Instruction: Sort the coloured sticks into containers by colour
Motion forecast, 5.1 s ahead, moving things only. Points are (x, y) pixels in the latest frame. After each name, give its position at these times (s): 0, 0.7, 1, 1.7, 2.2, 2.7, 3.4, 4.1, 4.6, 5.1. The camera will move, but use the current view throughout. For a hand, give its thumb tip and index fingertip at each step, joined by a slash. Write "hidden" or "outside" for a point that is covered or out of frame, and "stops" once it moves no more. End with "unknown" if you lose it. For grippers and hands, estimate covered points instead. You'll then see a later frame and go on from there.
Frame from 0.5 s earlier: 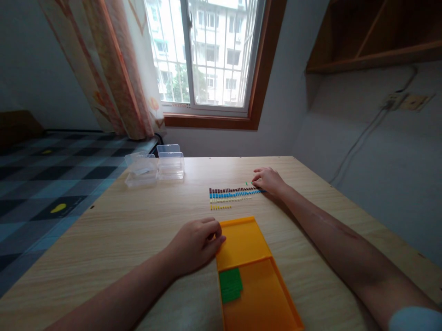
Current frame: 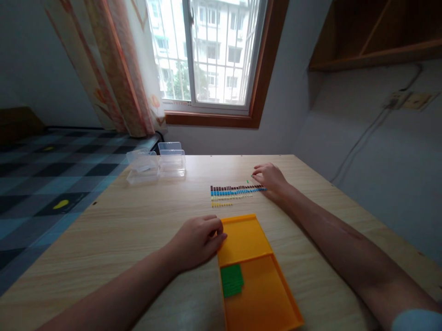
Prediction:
small green stick: (253, 177) (257, 295) (254, 293) (252, 294) (246, 290) (242, 290) hidden hidden hidden hidden
small green stick: hidden hidden hidden hidden hidden hidden (263, 293) (260, 291) (255, 289) (249, 289)
right hand: (254, 175)/(252, 176) (263, 291)/(262, 303) (260, 289)/(265, 300) (260, 299)/(268, 311) (258, 291)/(253, 297) (256, 293)/(252, 299) (267, 286)/(267, 294) (263, 285)/(265, 294) (257, 286)/(258, 292) (253, 287)/(253, 292)

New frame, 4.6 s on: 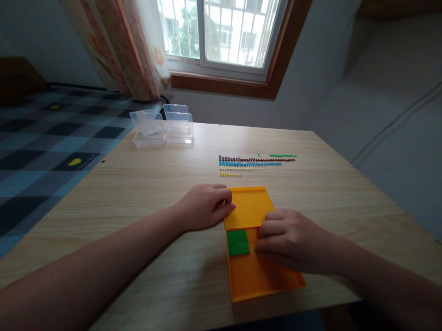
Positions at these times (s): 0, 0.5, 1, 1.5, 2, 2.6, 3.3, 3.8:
right hand: (259, 249)/(259, 254) (255, 249)/(254, 253) (256, 248)/(255, 252) (253, 252)/(260, 255) (253, 249)/(259, 255) (278, 186)/(280, 194) (284, 151)/(279, 147) (304, 134)/(301, 132)

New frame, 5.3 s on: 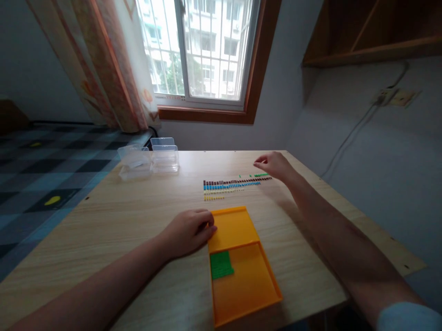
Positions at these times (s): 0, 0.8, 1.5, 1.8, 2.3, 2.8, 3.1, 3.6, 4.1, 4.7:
small green stick: (255, 165) (246, 265) (237, 260) (231, 255) (231, 255) (231, 254) (231, 255) (231, 255) hidden hidden
right hand: (254, 164)/(254, 166) (250, 262)/(253, 269) (242, 258)/(244, 265) (239, 256)/(238, 261) (239, 257)/(241, 264) (237, 256)/(241, 264) (239, 256)/(242, 264) (237, 257)/(243, 265) (253, 194)/(249, 195) (249, 175)/(253, 174)

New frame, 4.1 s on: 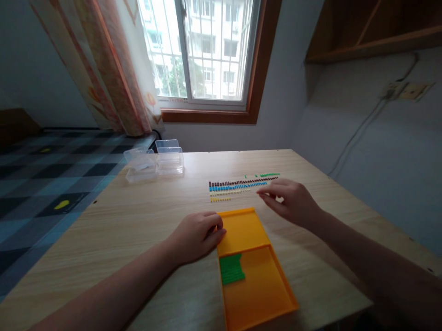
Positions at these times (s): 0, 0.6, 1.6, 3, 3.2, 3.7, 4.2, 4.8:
small green stick: (256, 177) (256, 177) (251, 267) (242, 260) (242, 260) (243, 260) (243, 260) hidden
right hand: (261, 194)/(257, 196) (255, 175)/(259, 173) (253, 264)/(261, 270) (249, 263)/(248, 266) (247, 260)/(249, 265) (249, 261)/(252, 268) (249, 261)/(254, 269) (264, 203)/(260, 205)

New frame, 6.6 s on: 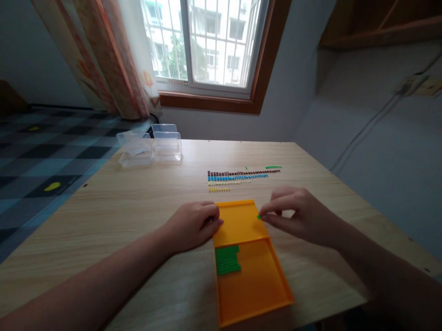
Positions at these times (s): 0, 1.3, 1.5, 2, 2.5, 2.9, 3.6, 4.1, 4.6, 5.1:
small green stick: (259, 217) (250, 264) (249, 265) (247, 263) (245, 260) (239, 256) (239, 258) hidden hidden hidden
right hand: (263, 214)/(261, 219) (251, 258)/(251, 267) (251, 261)/(250, 269) (247, 257)/(256, 264) (250, 263)/(250, 268) (247, 261)/(244, 264) (245, 260)/(244, 263) (255, 260)/(251, 264) (247, 259)/(248, 264) (247, 258)/(249, 262)

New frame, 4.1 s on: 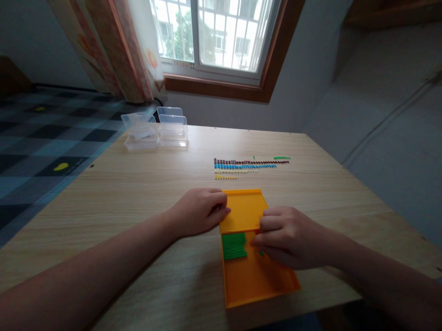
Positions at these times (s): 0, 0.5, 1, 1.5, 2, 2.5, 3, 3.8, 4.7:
small green stick: (262, 253) (262, 253) (262, 253) (262, 253) (262, 253) (261, 254) (257, 247) (246, 247) (245, 244)
right hand: (261, 247)/(256, 251) (253, 246)/(253, 250) (253, 245)/(253, 249) (253, 242)/(256, 247) (256, 240)/(258, 246) (263, 255)/(269, 259) (265, 251)/(266, 256) (254, 250)/(251, 252) (252, 245)/(254, 251)

